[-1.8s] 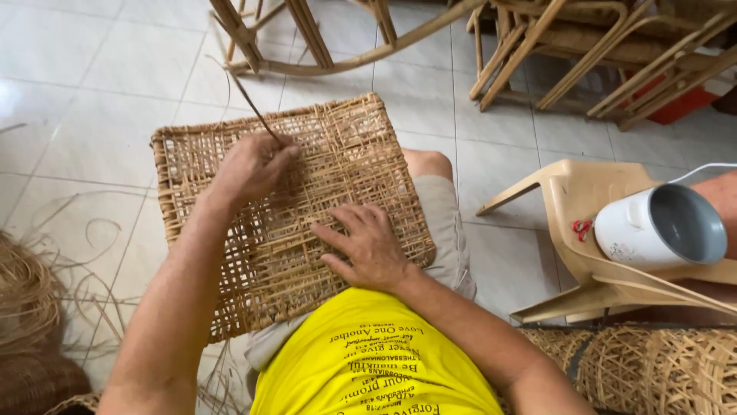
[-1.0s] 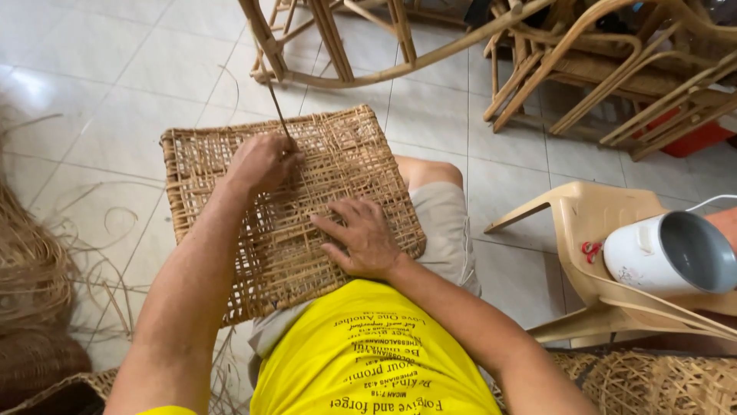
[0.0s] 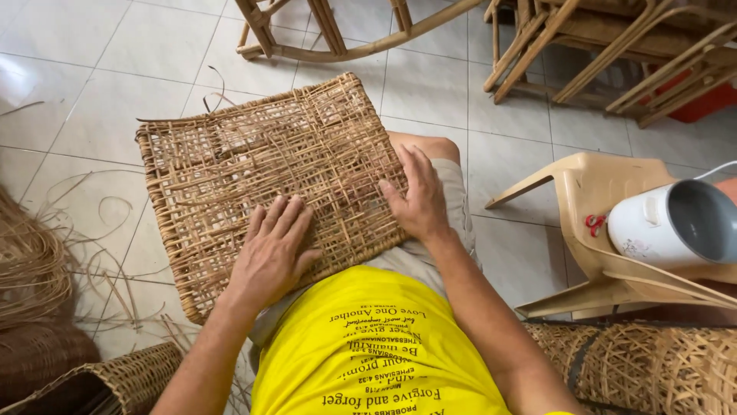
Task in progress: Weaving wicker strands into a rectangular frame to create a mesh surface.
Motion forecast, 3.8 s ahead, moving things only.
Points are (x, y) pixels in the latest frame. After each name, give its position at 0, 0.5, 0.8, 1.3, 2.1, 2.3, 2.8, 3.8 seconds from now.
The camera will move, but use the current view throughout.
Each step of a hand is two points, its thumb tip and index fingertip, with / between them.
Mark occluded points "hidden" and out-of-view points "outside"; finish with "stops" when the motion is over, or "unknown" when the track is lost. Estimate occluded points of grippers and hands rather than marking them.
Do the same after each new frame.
loose wicker strand: (213, 99) (213, 99) (213, 99) (213, 99) (213, 99) (213, 99) (213, 99) (255, 79)
left hand: (322, 252)/(312, 208) (319, 259)/(298, 215) (314, 253)/(297, 211) (327, 266)/(302, 206) (324, 271)/(306, 207) (314, 236)/(306, 188) (311, 195)/(294, 159) (281, 130)/(273, 129)
right hand: (381, 184)/(395, 146) (383, 195)/(401, 163) stops

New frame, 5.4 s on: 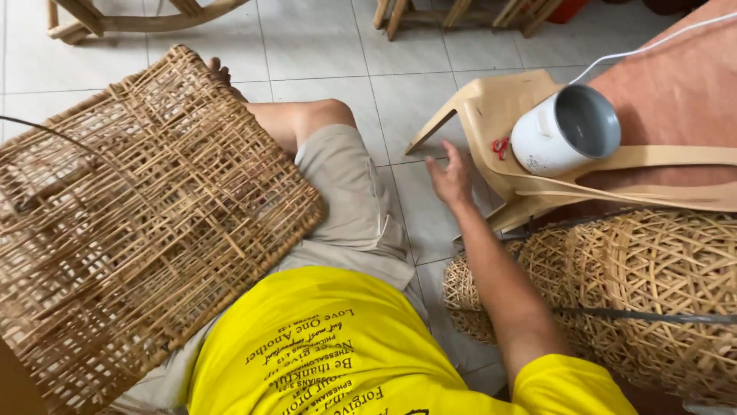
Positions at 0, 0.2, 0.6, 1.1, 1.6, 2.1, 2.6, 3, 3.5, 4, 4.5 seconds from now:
rectangular woven wicker panel: hidden (183, 207) (218, 189) (216, 192) (213, 191) (214, 196) (214, 192) (211, 194) (212, 194) (225, 201) (222, 198)
loose wicker strand: hidden (70, 95) (111, 27) (141, 28) (143, 26) (145, 39) (139, 33) (136, 31) (136, 30) (132, 23) (123, 17)
red-handled scissors: (501, 148) (501, 148) (501, 148) (523, 96) hidden hidden hidden (510, 86) (449, 34) (272, 58) outside
right hand: (431, 157)/(445, 140) (491, 159)/(513, 144) (512, 145)/(539, 146) (521, 141)/(532, 152) (537, 153)/(545, 159) (536, 159)/(549, 157) (516, 154)/(553, 154) (542, 153)/(543, 140) (508, 135)/(520, 113) (369, 167)/(351, 144) (384, 104)/(379, 88)

